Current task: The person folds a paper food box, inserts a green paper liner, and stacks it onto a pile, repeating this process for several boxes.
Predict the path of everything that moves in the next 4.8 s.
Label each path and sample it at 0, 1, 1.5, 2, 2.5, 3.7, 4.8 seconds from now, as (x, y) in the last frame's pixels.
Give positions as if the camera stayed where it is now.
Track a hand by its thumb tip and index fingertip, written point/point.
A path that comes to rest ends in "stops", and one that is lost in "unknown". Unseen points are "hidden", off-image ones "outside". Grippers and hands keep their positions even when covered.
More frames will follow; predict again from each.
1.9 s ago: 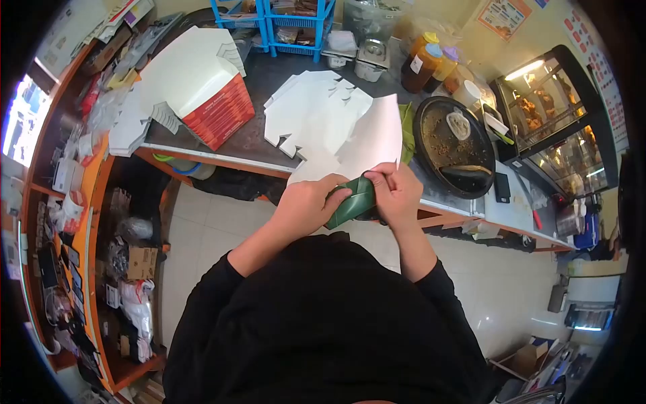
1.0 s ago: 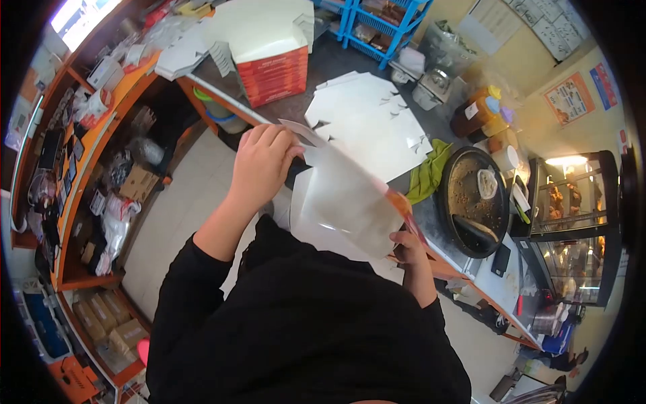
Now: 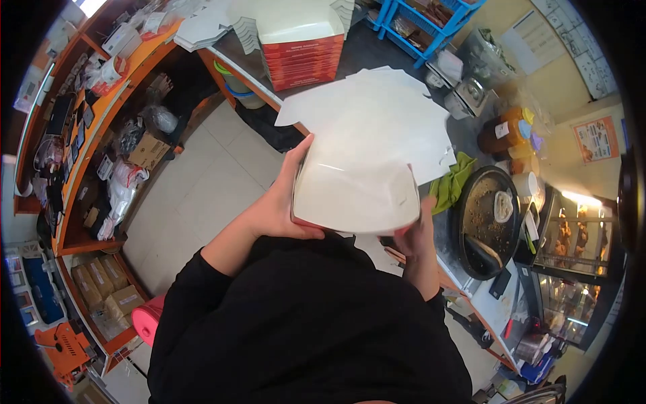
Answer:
red, green and white paper food box: (358, 167) outside outside outside outside (328, 14) (328, 14)
red, green and white paper food box: (419, 111) (419, 111) (419, 111) (419, 111) (419, 111) (401, 129) (391, 134)
left hand: (322, 237)/(312, 136) (262, 62)/(268, 41) (266, 51)/(265, 41) (270, 54)/(264, 42) (270, 59)/(261, 47) (313, 198)/(313, 199) (250, 241)/(246, 237)
right hand: (428, 197)/(397, 174) (292, 0)/outside (270, 25)/(273, 26) (285, 10)/(294, 14) (336, 4)/(341, 14) (390, 160)/(389, 159) (375, 288)/(372, 291)

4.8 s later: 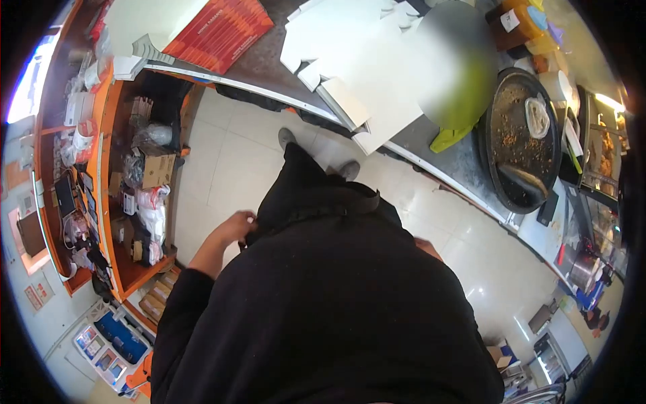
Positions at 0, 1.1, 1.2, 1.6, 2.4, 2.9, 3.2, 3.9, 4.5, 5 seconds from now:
red, green and white paper food box: (358, 66) (358, 66) (357, 60) (368, 57) (346, 110) (339, 115) (379, 87) (339, 66) (391, 124) (392, 65)
left hand: (259, 231)/(256, 227) (263, 244)/(272, 230) (266, 242)/(272, 227) (311, 207)/(314, 197) (338, 107)/(347, 115) (362, 132)/(367, 135) (348, 172)/(374, 159) (393, 138)/(394, 148) (361, 146)/(360, 148) (374, 136)/(374, 130)
right hand: (405, 242)/(402, 245) (360, 117)/(361, 104) (347, 121)/(348, 103) (365, 101)/(362, 95) (418, 152)/(429, 129) (395, 137)/(401, 110) (515, 99)/(500, 70) (410, 156)/(422, 114) (428, 120)/(432, 112) (444, 122)/(473, 100)

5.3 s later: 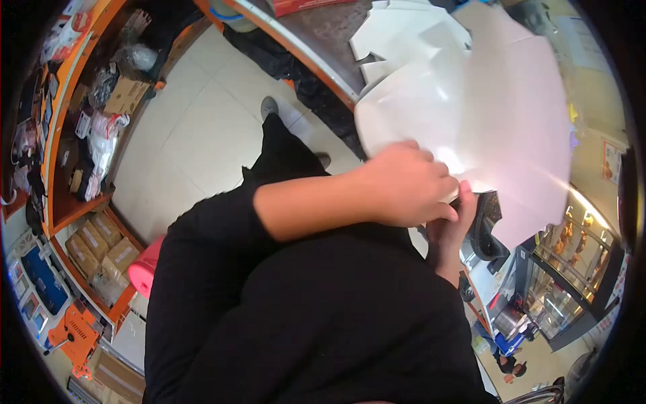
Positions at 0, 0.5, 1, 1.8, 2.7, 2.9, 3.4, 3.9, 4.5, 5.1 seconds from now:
red, green and white paper food box: (469, 126) (432, 163) (433, 155) outside outside outside hidden hidden outside outside
left hand: (440, 207)/(444, 188) (365, 128)/(362, 124) (328, 214)/(357, 74) (285, 22)/outside outside outside unknown
right hand: (469, 185)/(456, 171) (449, 213)/(456, 175) (459, 186)/(452, 148) (426, 107)/(473, 43) outside/(511, 24) (472, 21)/(506, 29) outside outside outside (384, 99)/(398, 85)

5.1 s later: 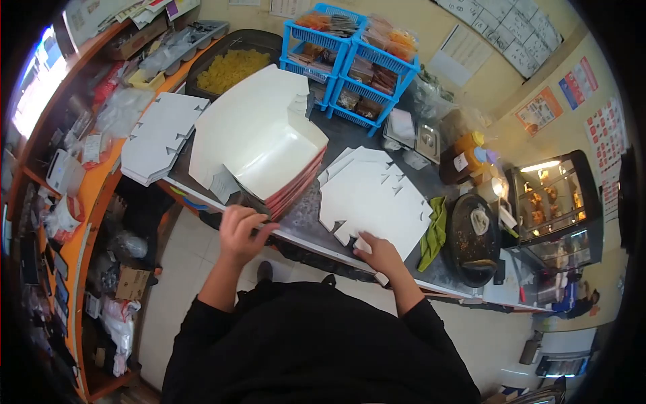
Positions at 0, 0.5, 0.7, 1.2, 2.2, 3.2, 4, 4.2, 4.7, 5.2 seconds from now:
red, green and white paper food box: (373, 204) (379, 211) (391, 219) (389, 243) (442, 246) (426, 243) (387, 242) (391, 215) (379, 257) (381, 283)
left hand: (277, 226)/(264, 216) (367, 282)/(370, 269) (381, 278)/(387, 268) (379, 240)/(375, 239) (402, 229)/(409, 218) (403, 251)/(402, 252) (392, 271)/(391, 265) (394, 265)/(396, 255) (352, 208)/(356, 198) (346, 267)/(343, 259)
right hand: (358, 250)/(361, 235) (372, 244)/(372, 242) (394, 237)/(394, 234) (434, 283)/(438, 267) (464, 296)/(463, 259) (443, 260)/(445, 241) (402, 264)/(406, 260) (420, 251)/(430, 236) (408, 281)/(407, 256) (416, 283)/(417, 260)

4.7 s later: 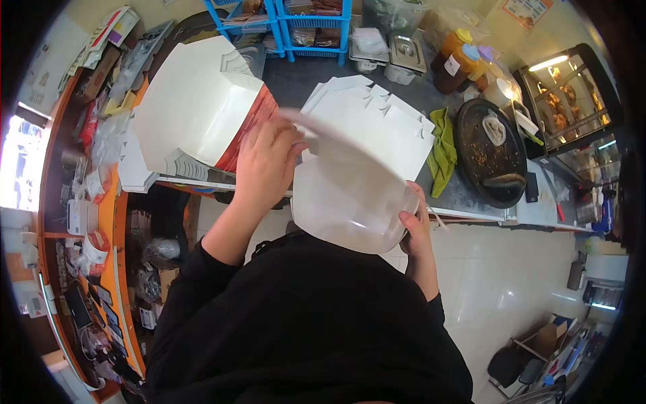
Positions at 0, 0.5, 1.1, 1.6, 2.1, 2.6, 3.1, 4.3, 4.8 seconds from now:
red, green and white paper food box: (351, 192) (375, 221) (331, 144) (257, 128) (189, 92) (200, 99) (204, 108) (190, 105) (190, 105)
red, green and white paper food box: (373, 123) (373, 123) (373, 123) (373, 123) (373, 123) (373, 123) (373, 123) (361, 164) (379, 195)
left hand: (297, 144)/(298, 132) (335, 209)/(331, 202) (305, 243)/(245, 138) (250, 208)/(179, 137) (220, 176)/(212, 158) (218, 175)/(206, 166) (222, 172)/(215, 167) (399, 204)/(399, 183) (406, 204)/(407, 206)
right hand: (402, 214)/(400, 183) (418, 215)/(417, 186) (419, 244)/(401, 124) (281, 184)/(325, 119) (167, 151)/(177, 143) (192, 150)/(201, 147) (182, 166)/(201, 158) (405, 200)/(397, 195) (423, 204)/(428, 200)

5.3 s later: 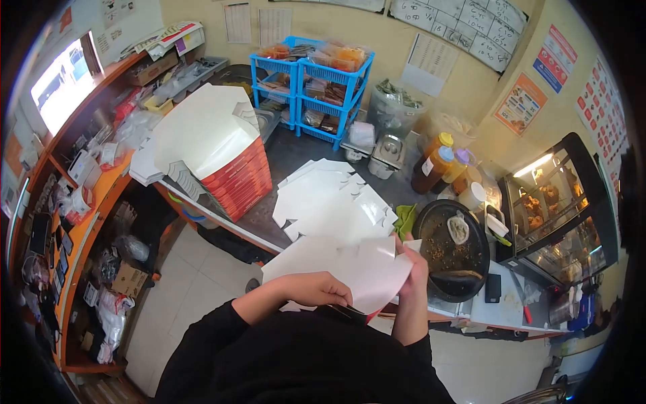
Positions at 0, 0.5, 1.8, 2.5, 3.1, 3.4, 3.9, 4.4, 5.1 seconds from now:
red, green and white paper food box: (348, 271) (337, 232) (335, 254) (339, 265) (308, 290) (306, 249) (256, 198) (218, 164) (196, 108)
left hand: (343, 301)/(347, 303) (344, 232)/(356, 232) (337, 281)/(336, 283) (308, 251)/(313, 232) (270, 271)/(265, 271) (253, 275)/(251, 220) (198, 256)/(197, 163) (178, 213)/(168, 134) (203, 188)/(200, 176)
right hand: (414, 242)/(409, 229) (370, 308)/(358, 275) (358, 277)/(356, 270) (371, 296)/(377, 269) (338, 307)/(346, 276) (339, 264)/(347, 241) (300, 226)/(307, 205) (203, 210)/(285, 168) (167, 135)/(174, 123)

